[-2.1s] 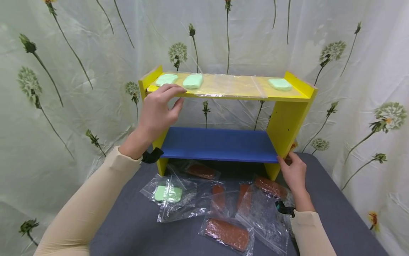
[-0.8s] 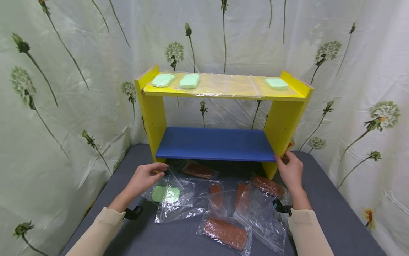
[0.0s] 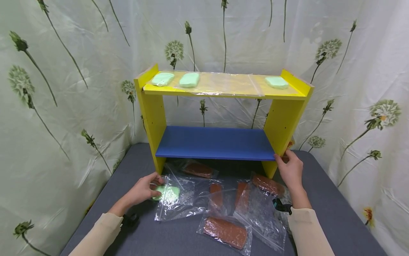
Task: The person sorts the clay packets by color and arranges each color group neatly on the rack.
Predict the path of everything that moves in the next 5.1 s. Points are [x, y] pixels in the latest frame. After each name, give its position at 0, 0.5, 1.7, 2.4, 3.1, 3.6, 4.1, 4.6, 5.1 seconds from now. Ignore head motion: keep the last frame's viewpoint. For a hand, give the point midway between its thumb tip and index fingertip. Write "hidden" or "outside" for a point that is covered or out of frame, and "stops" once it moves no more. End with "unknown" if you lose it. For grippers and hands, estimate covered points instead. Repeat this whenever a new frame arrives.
green clay in clear zip bag: [166, 193] [166, 192] [166, 184] [162, 174] [175, 154] [195, 133] [217, 98] [225, 68] [229, 65]
left hand: [160, 190] [162, 194] [160, 184] [156, 176] [167, 155] [186, 135] [205, 99] [221, 70] [223, 65]

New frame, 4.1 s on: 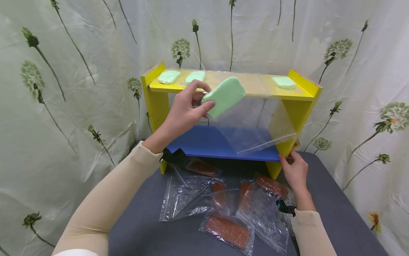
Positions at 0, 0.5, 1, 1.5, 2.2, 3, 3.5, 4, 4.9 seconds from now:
green clay in clear zip bag: [224, 97] [233, 67] [237, 64] [237, 69] [239, 81] stops
left hand: [211, 98] [228, 69] [230, 64] [236, 67] [234, 87] [227, 74] [195, 89] [166, 116] [149, 135]

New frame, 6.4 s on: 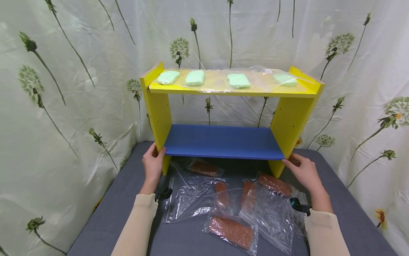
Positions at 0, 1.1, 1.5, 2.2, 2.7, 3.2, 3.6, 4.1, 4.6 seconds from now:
brown clay in clear zip bag: [275, 185] [276, 186] [276, 188] [263, 184] [258, 163] [257, 148] [263, 139] [264, 136] [265, 136]
right hand: [284, 159] [281, 189] [280, 190] [268, 183] [264, 163] [261, 150] [263, 143] stops

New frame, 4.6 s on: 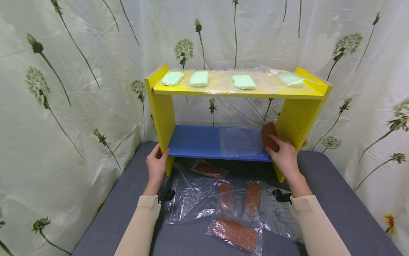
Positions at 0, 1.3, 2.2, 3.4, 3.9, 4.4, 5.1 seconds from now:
right hand: [268, 142] [267, 149] [255, 168] [252, 195] [250, 197] [253, 198] [259, 193]

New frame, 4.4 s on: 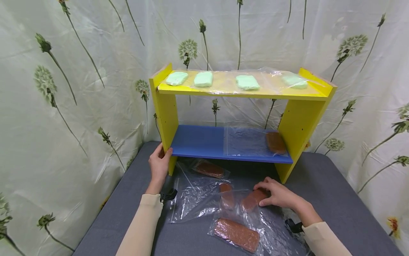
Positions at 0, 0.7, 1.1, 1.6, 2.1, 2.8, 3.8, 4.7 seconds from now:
brown clay in clear zip bag: [254, 199] [256, 194] [255, 185] [253, 172] [252, 159] [248, 143] [254, 137] [252, 141]
right hand: [255, 199] [261, 194] [263, 185] [260, 176] [258, 163] [254, 146] [256, 135] [247, 145]

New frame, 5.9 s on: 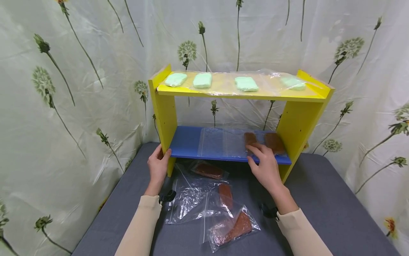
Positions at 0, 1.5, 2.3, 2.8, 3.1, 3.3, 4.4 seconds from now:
brown clay in clear zip bag: [234, 229] [233, 227] [232, 227] [232, 217] [231, 211] [230, 211] [229, 177]
right hand: [246, 153] [239, 223] [238, 220] [233, 196] [233, 190] [233, 198] [228, 164]

